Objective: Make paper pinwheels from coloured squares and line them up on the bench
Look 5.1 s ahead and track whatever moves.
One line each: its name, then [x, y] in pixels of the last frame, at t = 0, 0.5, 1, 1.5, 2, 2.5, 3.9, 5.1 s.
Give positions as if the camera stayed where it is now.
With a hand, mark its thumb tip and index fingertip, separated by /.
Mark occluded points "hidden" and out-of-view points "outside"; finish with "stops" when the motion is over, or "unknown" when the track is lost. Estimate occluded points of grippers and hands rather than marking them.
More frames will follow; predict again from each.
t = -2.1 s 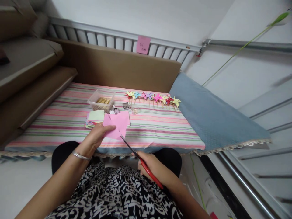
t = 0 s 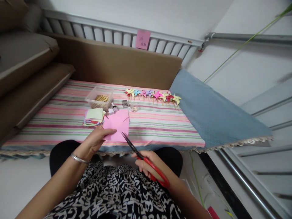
pink paper square with slits: [117, 126] [117, 126] [118, 126] [118, 126] [117, 125] [112, 115] [109, 104] [112, 105]
red-handled scissors: [144, 159] [142, 158] [142, 157] [143, 156] [144, 156] [156, 132] [140, 113] [140, 113]
left hand: [119, 131]/[119, 127] [119, 132]/[120, 128] [120, 131]/[120, 125] [120, 131]/[120, 126] [119, 130]/[119, 125] [111, 117]/[110, 115] [109, 103]/[110, 102] [111, 106]/[112, 106]
right hand: [135, 161]/[131, 157] [134, 159]/[131, 156] [134, 160]/[132, 157] [134, 160]/[132, 157] [140, 162]/[134, 154] [155, 135]/[154, 130] [117, 109]/[119, 109] [113, 110]/[113, 111]

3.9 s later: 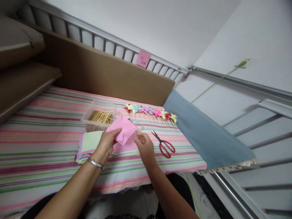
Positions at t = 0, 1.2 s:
pink paper square with slits: [122, 130] [127, 132]
left hand: [123, 129]/[121, 126] [129, 135]/[127, 134]
right hand: [134, 138]/[135, 137] [129, 139]/[129, 141]

